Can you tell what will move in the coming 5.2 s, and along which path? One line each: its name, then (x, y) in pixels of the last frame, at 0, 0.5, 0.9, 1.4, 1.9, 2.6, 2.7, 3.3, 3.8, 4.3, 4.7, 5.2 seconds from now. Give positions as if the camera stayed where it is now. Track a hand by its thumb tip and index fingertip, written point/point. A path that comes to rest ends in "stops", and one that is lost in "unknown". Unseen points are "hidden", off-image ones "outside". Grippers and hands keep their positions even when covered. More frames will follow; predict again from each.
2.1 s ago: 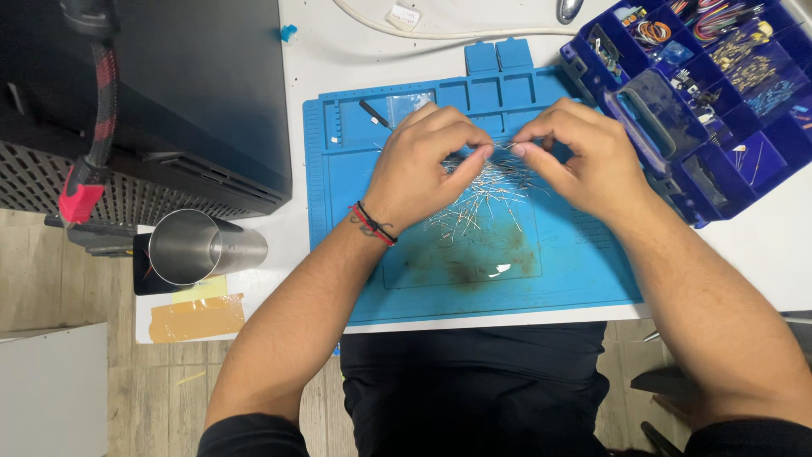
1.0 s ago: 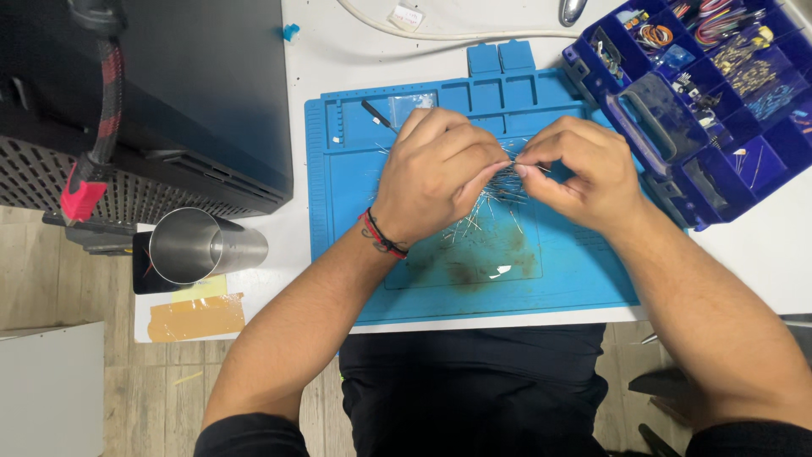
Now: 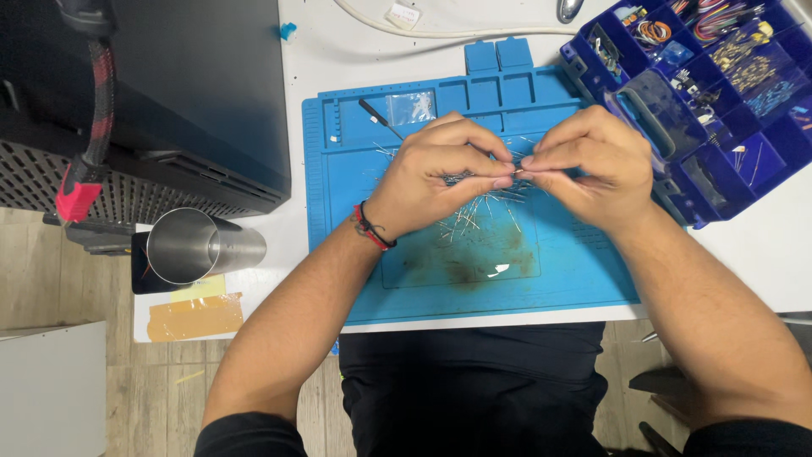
small resistor with wire leads: (518, 171) (516, 170) (519, 167) (567, 144) hidden hidden hidden hidden hidden hidden hidden hidden
left hand: (509, 178)/(514, 174) (506, 171)/(511, 169) (505, 169)/(511, 168) (501, 161)/(502, 154) (498, 158)/(501, 155) (493, 153)/(492, 155) (490, 152)/(491, 152) (489, 155)/(490, 149) (492, 164)/(491, 149) (491, 172)/(489, 158) (493, 165)/(493, 162) (496, 163)/(498, 144)
right hand: (520, 161)/(527, 165) (512, 167)/(524, 167) (518, 162)/(531, 160) (581, 142)/(597, 143) outside (564, 134)/(559, 129) (535, 158)/(535, 156) (523, 170)/(533, 169) (525, 169)/(533, 160) (514, 157)/(515, 155) (512, 155)/(509, 147) (519, 155)/(523, 149)

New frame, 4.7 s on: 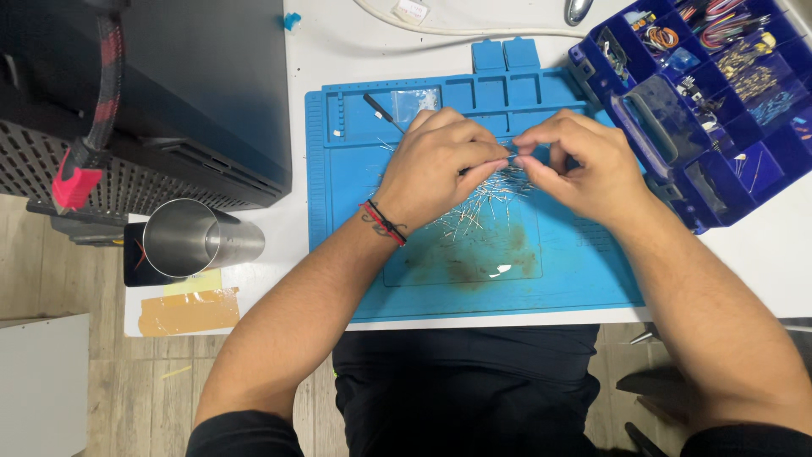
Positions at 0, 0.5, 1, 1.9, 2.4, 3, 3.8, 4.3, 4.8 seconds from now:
left hand: (501, 164)/(501, 161) (504, 163)/(508, 143) (512, 159)/(513, 158) (506, 151)/(505, 151) (499, 140)/(496, 145) (503, 151)/(501, 151) (304, 414)/(293, 427) (236, 440)/outside (412, 253)/(407, 248)
right hand: (519, 155)/(517, 147) (526, 155)/(531, 149) (523, 154)/(529, 158) (550, 143)/(546, 145) unknown

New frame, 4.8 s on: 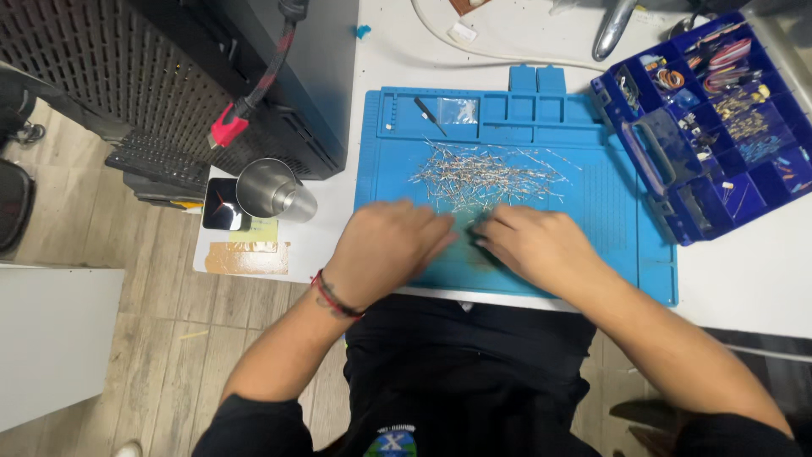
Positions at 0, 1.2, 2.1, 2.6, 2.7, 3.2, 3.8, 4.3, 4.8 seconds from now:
small resistor with wire leads: hidden hidden hidden (480, 172) (483, 171) (490, 160) (490, 159) (494, 168) (497, 170)
left hand: (442, 231)/(439, 228) (466, 167)/(452, 169) (426, 175)/(440, 161) (461, 177)/(476, 160) (473, 177)/(481, 158) (479, 155)/(482, 154) (480, 160)/(486, 157) (484, 170)/(494, 161) (485, 175)/(492, 167)
right hand: (483, 237)/(491, 234) outside (469, 200)/(467, 167) (486, 177)/(486, 173) (487, 175)/(488, 168) (501, 170)/(506, 144) (500, 168)/(499, 160) (498, 168)/(499, 166) (501, 169)/(506, 171)

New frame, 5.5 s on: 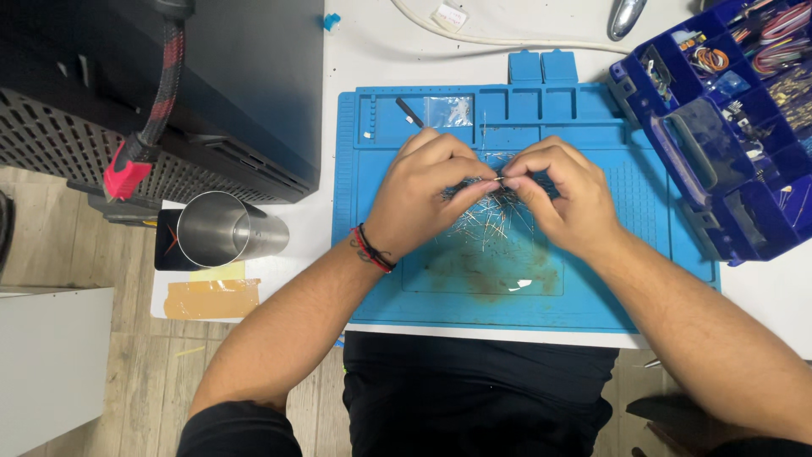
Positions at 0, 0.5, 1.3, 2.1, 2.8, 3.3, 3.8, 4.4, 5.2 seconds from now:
small resistor with wire leads: (500, 179) (501, 180) (499, 186) (495, 186) (502, 185) (505, 188) (503, 186) (504, 191) (501, 205)
left hand: (490, 181)/(495, 172) (496, 181)/(501, 178) (488, 183)/(490, 186) (489, 180)/(490, 175) (500, 189)/(504, 177) (499, 193)/(503, 181) (495, 187)/(497, 185) (494, 188)/(492, 192) (500, 202)/(496, 204)
right hand: (510, 172)/(511, 173) (504, 179)/(507, 172) (509, 182)/(512, 182) (497, 198)/(503, 191) (507, 178)/(510, 176) (508, 185)/(513, 184) (509, 185)/(513, 180) (515, 183)/(516, 185) (505, 204)/(510, 201)

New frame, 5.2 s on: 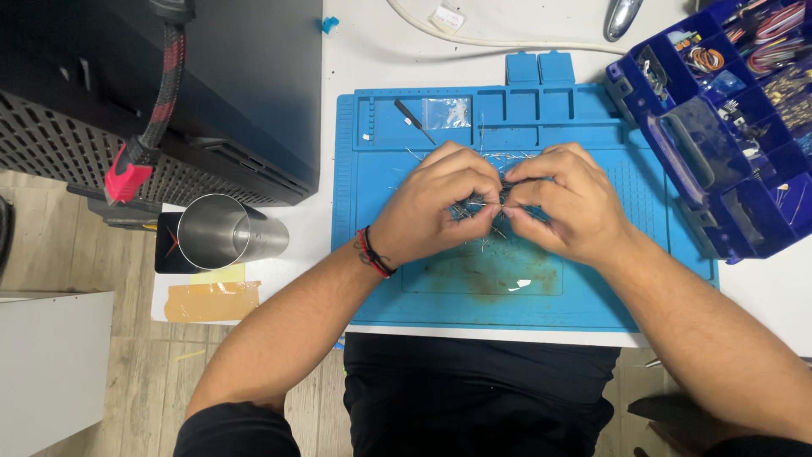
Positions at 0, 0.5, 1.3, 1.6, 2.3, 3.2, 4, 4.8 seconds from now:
small resistor with wire leads: (501, 204) (525, 177) hidden hidden hidden hidden hidden hidden
left hand: (500, 202)/(496, 204) (494, 184)/(492, 182) (491, 174)/(484, 176) (457, 173)/(480, 163) (471, 194)/(469, 188) (500, 196)/(497, 193) (489, 179)/(494, 171) (507, 185)/(503, 161)
right hand: (505, 203)/(510, 200) (551, 167)/(548, 171) outside outside (521, 201)/(518, 182) (510, 197)/(518, 194) (516, 178)/(516, 178) (521, 180)/(514, 175)

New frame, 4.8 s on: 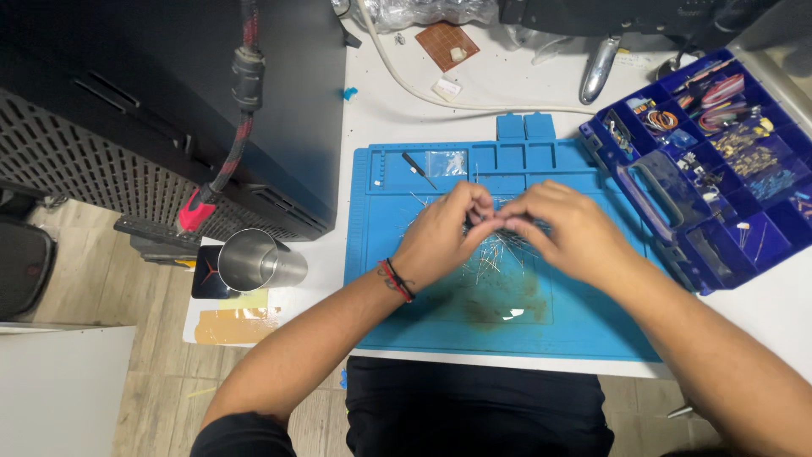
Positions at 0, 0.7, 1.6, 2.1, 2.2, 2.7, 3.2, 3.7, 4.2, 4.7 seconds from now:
small resistor with wire leads: (500, 220) (507, 210) (504, 211) (535, 203) (566, 204) hidden hidden hidden hidden hidden
left hand: (495, 226)/(490, 206) (498, 217)/(505, 210) (492, 212)/(494, 210) (486, 199)/(489, 197) (487, 201)/(489, 199) (494, 211)/(493, 214) (498, 220)/(500, 215) (504, 231)/(501, 218) (506, 232)/(507, 222) (503, 230)/(507, 227)
right hand: (506, 222)/(499, 218) (509, 214)/(505, 205) (511, 212)/(512, 210) (546, 198)/(554, 207) (586, 187)/(593, 196) (772, 146)/outside (552, 206)/(562, 191) (511, 224)/(513, 224) (519, 227)/(523, 229) (524, 225)/(525, 227)

